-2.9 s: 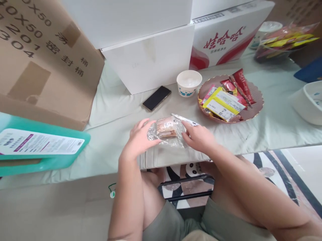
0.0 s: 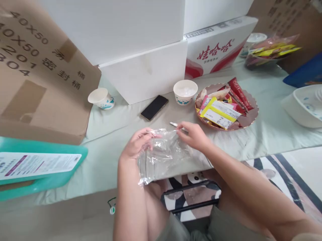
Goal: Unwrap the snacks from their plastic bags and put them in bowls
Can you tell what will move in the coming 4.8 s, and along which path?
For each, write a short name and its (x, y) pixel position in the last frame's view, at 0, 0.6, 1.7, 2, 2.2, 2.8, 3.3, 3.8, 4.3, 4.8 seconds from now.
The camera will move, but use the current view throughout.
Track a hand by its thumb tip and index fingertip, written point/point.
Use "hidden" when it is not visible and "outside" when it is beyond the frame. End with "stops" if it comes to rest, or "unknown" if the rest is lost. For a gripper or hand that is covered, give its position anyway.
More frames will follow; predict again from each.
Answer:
clear plastic bag: (164, 153) (159, 138) (163, 128) (163, 135) (164, 135) (158, 142) (167, 138) (166, 130) (172, 128) (170, 132)
left hand: (154, 134)/(152, 136) (129, 122)/(127, 127) (134, 132)/(134, 130) (130, 133)/(127, 134) (131, 130)/(131, 131) (142, 133)/(140, 127) (136, 122)/(141, 118) (166, 127)/(164, 127) (155, 123)/(158, 125) (160, 131)/(156, 124)
right hand: (177, 132)/(177, 132) (185, 120)/(186, 123) (197, 114)/(193, 118) (197, 115)/(199, 114) (194, 120)/(198, 120) (194, 149)/(191, 153) (165, 138)/(168, 139) (172, 127)/(171, 128) (184, 121)/(181, 124) (180, 125)/(181, 114)

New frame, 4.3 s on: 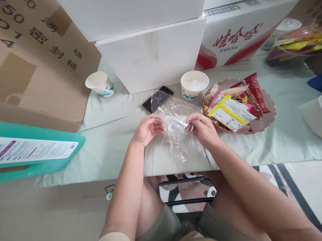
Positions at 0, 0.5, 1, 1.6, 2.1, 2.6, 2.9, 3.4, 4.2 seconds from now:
clear plastic bag: (176, 127) (174, 131) (172, 122) (174, 131) (174, 116) (182, 83) (198, 83) (197, 82) (196, 80)
pink scalloped snack dish: (239, 106) (239, 106) (239, 106) (239, 106) (239, 106) (239, 106) (239, 106) (239, 106) (251, 100)
left hand: (157, 118)/(160, 121) (162, 127)/(159, 120) (170, 125)/(167, 123) (162, 127)/(162, 124) (166, 120)/(161, 114) (179, 86)/(180, 84) (193, 87)/(195, 84) (196, 87)/(200, 85) (250, 118)/(259, 90)
right hand: (190, 119)/(186, 121) (185, 124)/(187, 111) (183, 122)/(183, 113) (185, 124)/(182, 122) (180, 128)/(183, 126) (195, 124)/(193, 123) (197, 123)/(193, 122) (193, 124)/(189, 123) (230, 132)/(228, 130)

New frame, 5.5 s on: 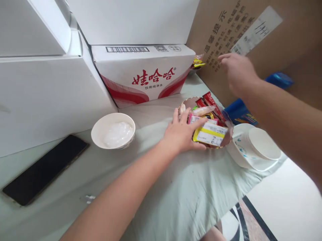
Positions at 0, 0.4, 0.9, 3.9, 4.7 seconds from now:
clear plastic bag: (117, 134) (132, 118) (151, 97) hidden hidden
pink scalloped snack dish: (206, 123) (210, 119) (210, 123) (207, 86) (210, 78)
white paper cup with blue pattern: (114, 133) (114, 133) (149, 98) (204, 64) (204, 64)
left hand: (206, 150)/(206, 119) (147, 147)/(140, 123) (158, 112)/(158, 113) (206, 108)/(203, 103) (170, 131)/(171, 135)

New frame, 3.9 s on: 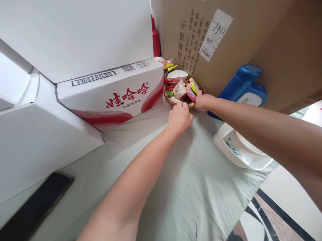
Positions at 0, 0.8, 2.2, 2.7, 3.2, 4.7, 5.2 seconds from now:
pink scalloped snack dish: (184, 92) (178, 90) (173, 109) stops
left hand: (188, 114)/(185, 109) (143, 154)/(145, 158) unknown
right hand: (191, 111)/(200, 93) (174, 109)/(177, 89) outside/(88, 229) outside outside unknown

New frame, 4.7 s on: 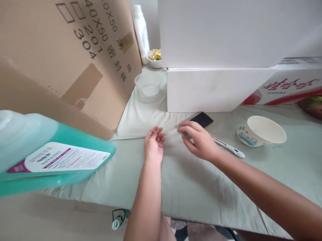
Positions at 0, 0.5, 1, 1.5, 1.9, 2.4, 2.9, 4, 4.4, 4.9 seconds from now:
clear plastic bowl: (149, 86) (146, 84) (194, 122) (261, 127) stops
clear bag of yellow snacks: hidden hidden hidden (156, 93) (156, 93) (144, 118) (223, 145) (248, 168) (242, 164) (227, 157)
left hand: (160, 131)/(157, 128) (144, 141)/(140, 134) (152, 142)/(147, 135) (171, 136)/(166, 131) (148, 139)/(142, 136) (141, 141)/(135, 138) (195, 142)/(192, 139) (245, 174)/(227, 143) (245, 174)/(221, 138) (232, 156)/(221, 143)
right hand: (184, 134)/(176, 131) (151, 102)/(148, 102) (209, 144)/(207, 147) (256, 142)/(253, 134) (174, 130)/(165, 121) (151, 125)/(145, 112) (213, 152)/(226, 150) (244, 147)/(243, 144) (247, 154)/(242, 150) (251, 169)/(240, 152)

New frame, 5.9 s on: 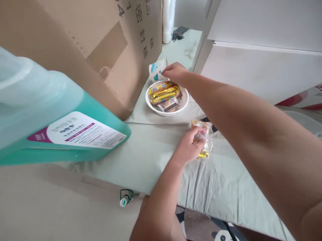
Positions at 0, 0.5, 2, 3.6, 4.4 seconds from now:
white utility knife: (273, 148) (273, 148) (273, 148) (291, 153) (283, 156)
white paper cup with blue pattern: (158, 70) outside outside stops
clear bag of yellow snacks: (202, 139) (244, 153) (244, 155) (259, 152) (266, 159)
left hand: (206, 141)/(206, 137) (245, 147)/(230, 139) (243, 144)/(233, 141) (250, 156)/(247, 150) (264, 160)/(247, 153)
right hand: (164, 74)/(162, 76) outside (251, 159)/(249, 143) (272, 156)/(266, 157) (260, 159)/(262, 158)

